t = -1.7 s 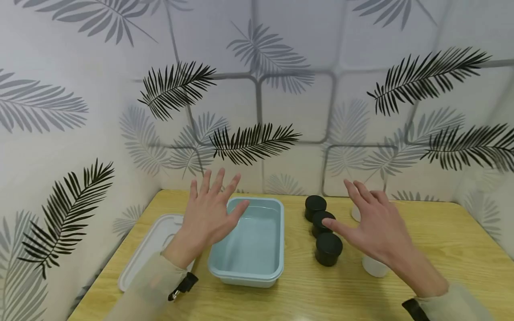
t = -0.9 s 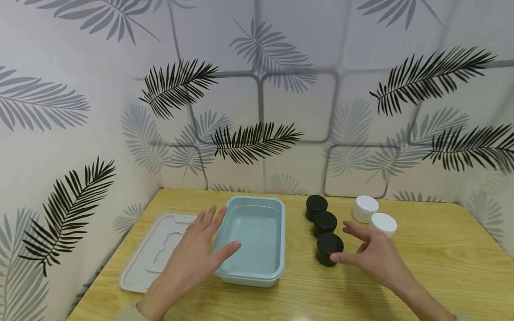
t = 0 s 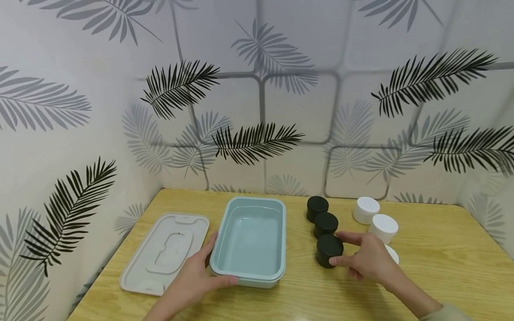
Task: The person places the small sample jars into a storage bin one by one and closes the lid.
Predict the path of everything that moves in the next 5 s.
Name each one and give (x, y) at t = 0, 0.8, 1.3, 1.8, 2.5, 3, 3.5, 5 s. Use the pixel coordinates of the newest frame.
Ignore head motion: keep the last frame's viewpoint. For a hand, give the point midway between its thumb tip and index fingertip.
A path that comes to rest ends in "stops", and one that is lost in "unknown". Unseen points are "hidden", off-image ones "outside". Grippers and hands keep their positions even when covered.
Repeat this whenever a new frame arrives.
small black jar: (328, 250) (329, 249) (327, 251) (300, 213) (253, 208) (245, 215) (244, 215) (246, 221)
right hand: (327, 241) (325, 241) (324, 240) (299, 205) (256, 201) (248, 206) (246, 207) (257, 197)

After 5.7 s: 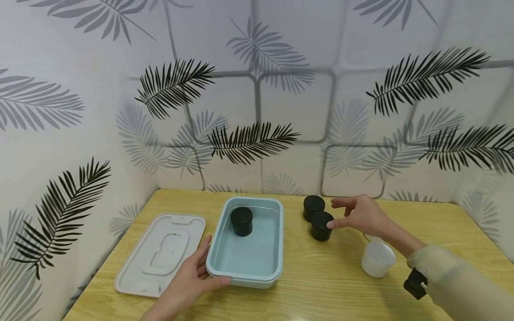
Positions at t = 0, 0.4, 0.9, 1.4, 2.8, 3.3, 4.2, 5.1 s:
small white jar: (377, 259) (377, 259) (377, 259) (377, 257) (282, 222) (247, 225) (239, 235) (238, 239)
right hand: (324, 209) (331, 214) (369, 239) (372, 244) (282, 215) (249, 217) (240, 227) (240, 231)

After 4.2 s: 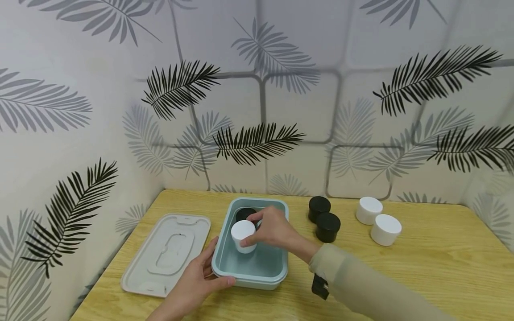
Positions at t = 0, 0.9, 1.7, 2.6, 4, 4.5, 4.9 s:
small black jar: (328, 227) (328, 227) (328, 227) (328, 227) (326, 229) (323, 230) (306, 230)
right hand: (245, 228) (245, 231) (259, 220) (335, 219) (323, 220) (320, 220) (305, 220)

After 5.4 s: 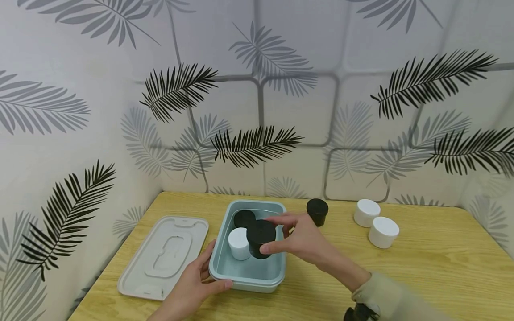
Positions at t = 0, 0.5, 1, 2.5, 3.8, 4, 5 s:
small black jar: (261, 238) (239, 251) (235, 256) (234, 263) stops
right hand: (263, 228) (241, 239) (238, 247) (267, 233) (376, 221) (376, 221) (368, 220)

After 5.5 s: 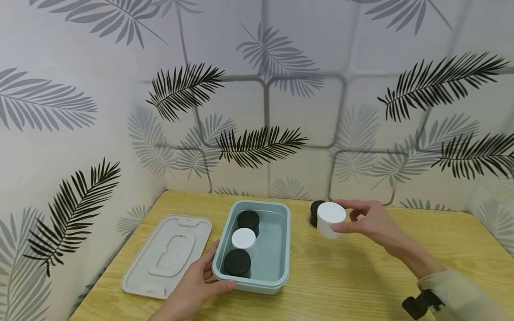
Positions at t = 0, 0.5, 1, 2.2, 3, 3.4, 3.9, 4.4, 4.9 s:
small white jar: (331, 219) (288, 207) (275, 210) (271, 220) (271, 229) (271, 229) (269, 224) stops
right hand: (328, 210) (289, 201) (276, 202) (272, 211) (271, 214) (271, 215) (277, 205) (346, 191) (366, 205)

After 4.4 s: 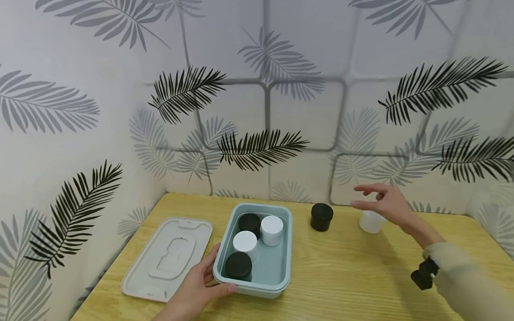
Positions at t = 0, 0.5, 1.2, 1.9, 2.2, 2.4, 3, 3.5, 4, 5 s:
small white jar: (371, 222) (371, 222) (372, 219) (355, 223) (330, 225) (312, 228) (276, 233) (270, 240) (269, 244) (268, 247)
right hand: (347, 194) (367, 208) (365, 210) (350, 213) (328, 216) (310, 220) (275, 226) (270, 231) (269, 233) (269, 237)

